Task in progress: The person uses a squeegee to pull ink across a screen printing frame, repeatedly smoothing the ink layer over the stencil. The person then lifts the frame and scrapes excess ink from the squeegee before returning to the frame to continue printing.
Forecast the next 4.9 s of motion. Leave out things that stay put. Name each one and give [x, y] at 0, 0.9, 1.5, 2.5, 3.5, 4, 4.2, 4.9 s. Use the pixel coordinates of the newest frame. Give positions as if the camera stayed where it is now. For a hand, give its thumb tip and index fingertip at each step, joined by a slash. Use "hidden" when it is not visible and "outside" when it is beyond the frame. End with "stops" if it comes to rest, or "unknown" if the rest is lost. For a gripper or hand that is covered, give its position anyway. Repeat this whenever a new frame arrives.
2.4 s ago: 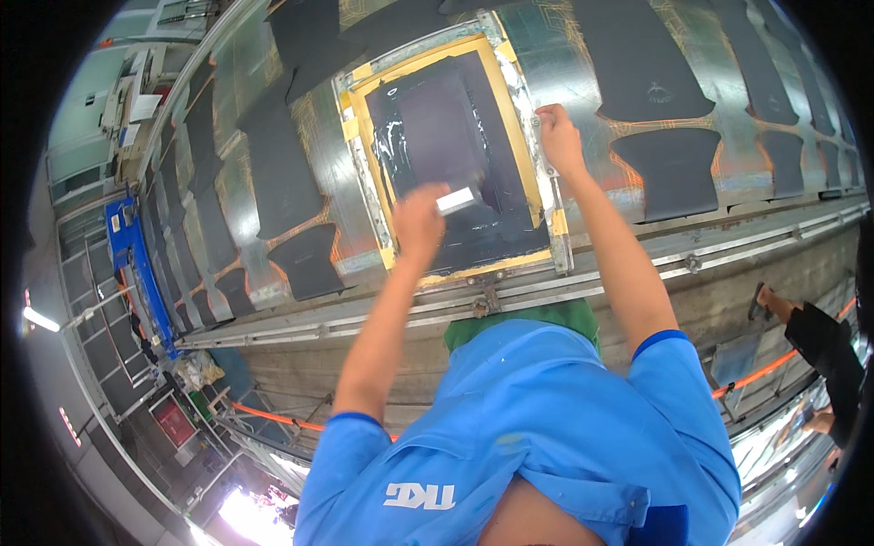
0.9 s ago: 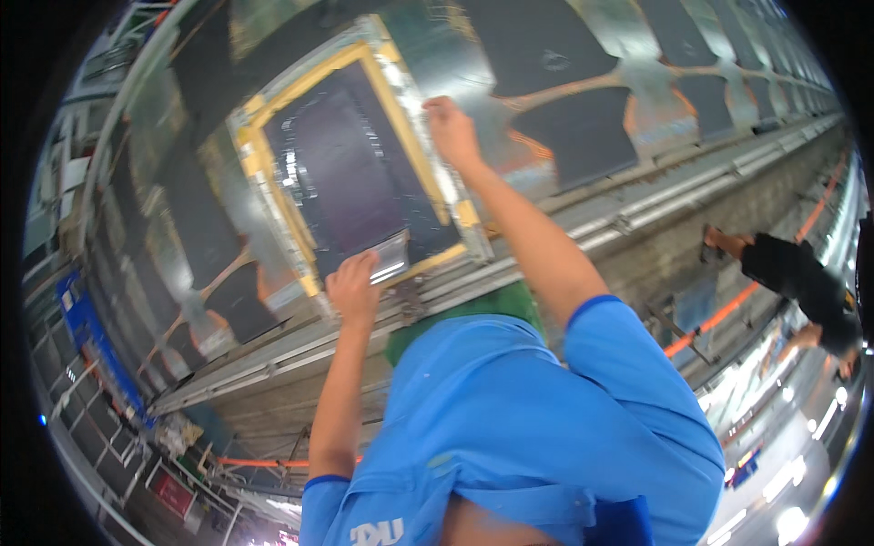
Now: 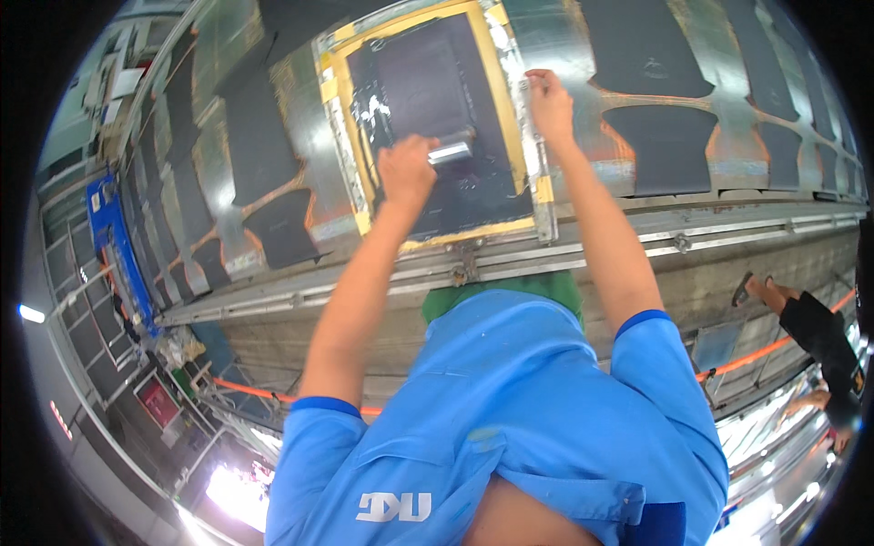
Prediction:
screen printing frame with yellow tape: [434, 126] [293, 181] [277, 194] [289, 186] [290, 180] [294, 180] stops
metal squeegee: [445, 150] [341, 244] [308, 272] [299, 237] [280, 165] [294, 181] [308, 244] [283, 133]
left hand: [420, 156]/[434, 144] [330, 255]/[333, 236] [299, 283]/[300, 266] [289, 242]/[293, 233] [269, 174]/[273, 160] [279, 189]/[287, 178] [298, 246]/[302, 240] [268, 139]/[276, 130]
right hand: [532, 76]/[529, 74] [363, 118]/[365, 115] [331, 134]/[333, 130] [344, 138]/[346, 137] [348, 138]/[346, 141] stops

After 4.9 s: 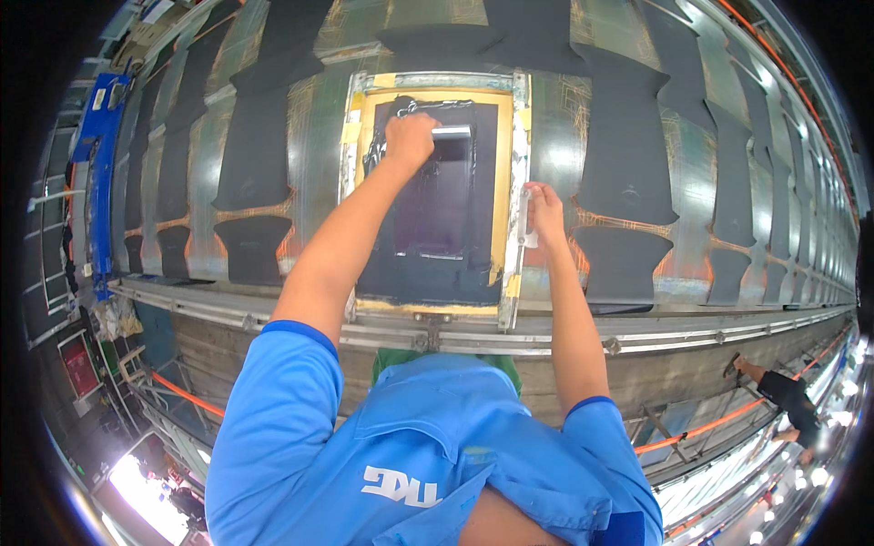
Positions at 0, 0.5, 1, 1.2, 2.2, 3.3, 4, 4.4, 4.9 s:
metal squeegee: [445, 134] [447, 284] [437, 291] [438, 283] [433, 140] [435, 150] [437, 128] [431, 279] [444, 112]
left hand: [424, 129]/[436, 126] [428, 291]/[441, 278] [420, 301]/[431, 283] [418, 294]/[432, 276] [413, 146]/[426, 132] [416, 149]/[428, 142] [417, 130]/[427, 125] [414, 276]/[425, 272] [422, 110]/[427, 106]
right hand: [533, 187]/[525, 186] [541, 170]/[533, 169] [533, 179]/[524, 177] [534, 182]/[526, 179] [528, 187]/[523, 185] [524, 185]/[518, 184] [524, 186]/[518, 185] [528, 181]/[521, 179] [527, 189]/[520, 188]

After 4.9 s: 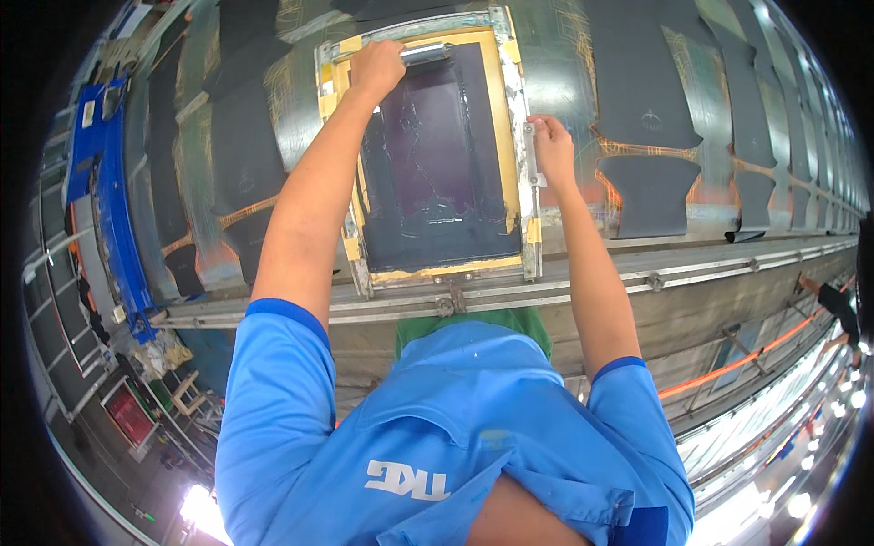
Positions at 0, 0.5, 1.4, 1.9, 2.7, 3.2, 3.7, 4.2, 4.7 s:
metal squeegee: [422, 55] [444, 215] [448, 228] [442, 253] [432, 127] [432, 179] [440, 171] [431, 113] [445, 212]
left hand: [395, 58]/[400, 53] [426, 214]/[434, 209] [431, 242]/[443, 221] [424, 263]/[437, 244] [412, 129]/[424, 116] [416, 177]/[429, 165] [421, 171]/[432, 165] [411, 115]/[421, 106] [426, 215]/[438, 205]
right hand: [538, 121]/[530, 122] [530, 112]/[522, 110] [524, 119]/[515, 118] [520, 117]/[513, 116] [516, 129]/[511, 129] [520, 128]/[514, 128] [521, 130]/[516, 130] [518, 133]/[512, 134] [518, 126]/[512, 126]

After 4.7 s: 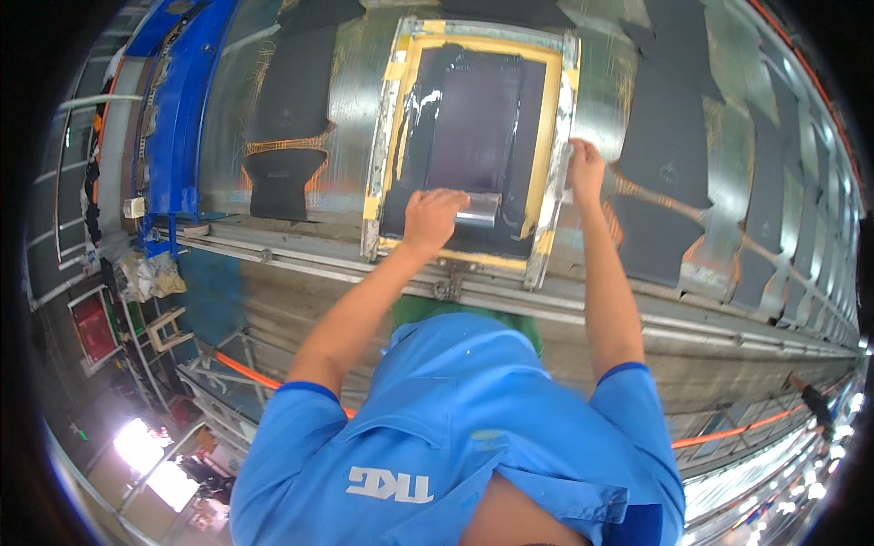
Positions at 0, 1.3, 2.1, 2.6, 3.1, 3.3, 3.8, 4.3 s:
metal squeegee: [471, 210] [474, 244] [466, 244] [479, 81] [475, 183] [462, 233] [481, 106] [488, 67]
left hand: [449, 208]/[466, 200] [455, 248]/[468, 234] [447, 252]/[463, 235] [458, 83]/[470, 74] [451, 183]/[468, 177] [445, 227]/[461, 221] [462, 101]/[474, 96] [465, 67]/[472, 62]
right hand: [577, 143]/[569, 142] [588, 128]/[580, 125] [572, 141]/[567, 137] [566, 147]/[561, 144] [572, 142]/[565, 139] [569, 139]/[563, 135] [568, 147]/[561, 146] [567, 149]/[561, 148]

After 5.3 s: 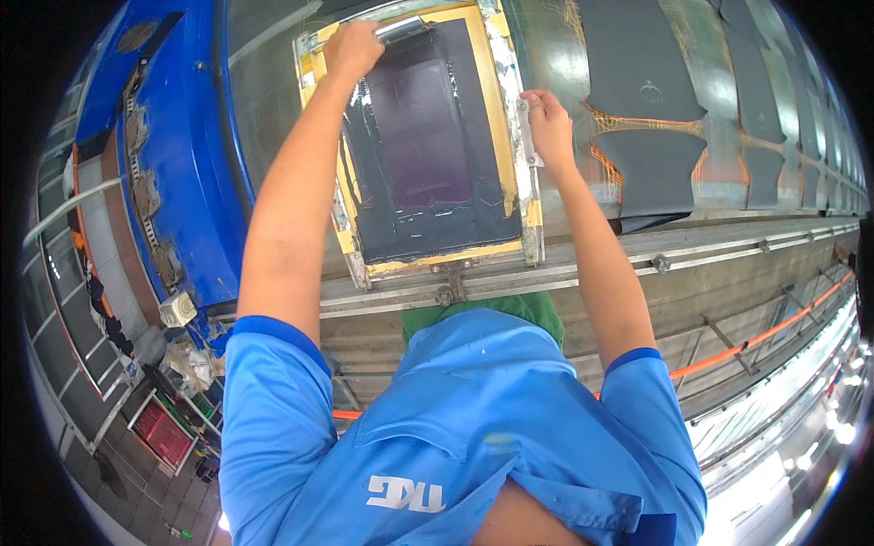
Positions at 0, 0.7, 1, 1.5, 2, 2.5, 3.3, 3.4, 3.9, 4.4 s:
screen printing frame with yellow tape: [421, 136] [425, 131] [417, 133] [415, 128] [417, 134] [443, 118] [208, 357] [206, 367] [223, 417] [238, 413]
metal squeegee: [397, 30] [451, 230] [377, 169] [375, 67] [439, 247] [369, 199] [230, 381] [229, 392] [245, 443] [276, 442]
left hand: [377, 43]/[377, 28] [435, 233]/[442, 227] [380, 188]/[370, 173] [379, 92]/[366, 70] [425, 267]/[437, 239] [332, 203]/[349, 192] [220, 401]/[238, 374] [222, 411]/[241, 392] [238, 452]/[255, 446] [265, 452]/[276, 441]
right hand: [532, 96]/[525, 99] [531, 84]/[524, 80] [530, 83]/[522, 81] [529, 91]/[522, 90] [532, 83]/[524, 79] [590, 87]/[581, 68] [185, 327]/[185, 304] [176, 323]/[178, 305] [210, 388]/[207, 384] [237, 421]/[238, 421]

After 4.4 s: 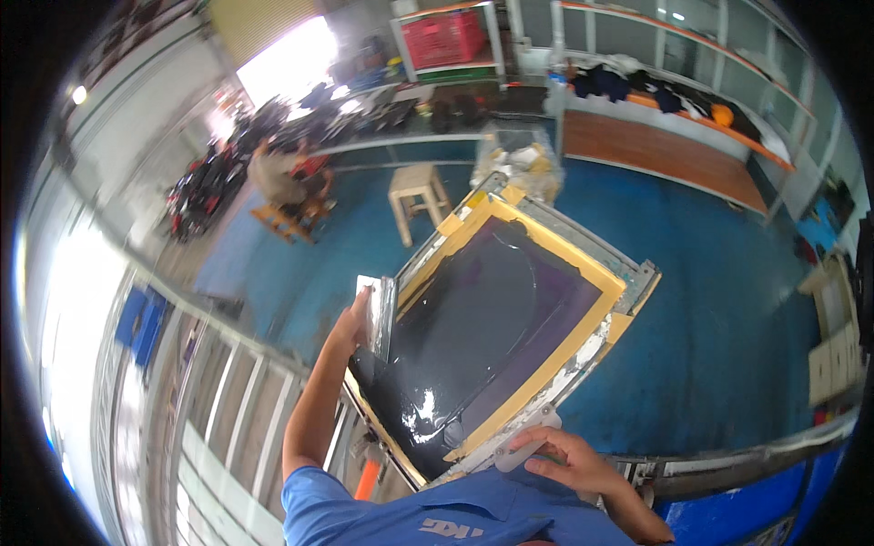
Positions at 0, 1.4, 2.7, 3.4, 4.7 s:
screen printing frame with yellow tape: [485, 334] [706, 269] hidden hidden hidden
metal squeegee: [376, 317] [654, 176] hidden hidden hidden
left hand: [362, 289]/[376, 306] [665, 153]/[659, 170] unknown

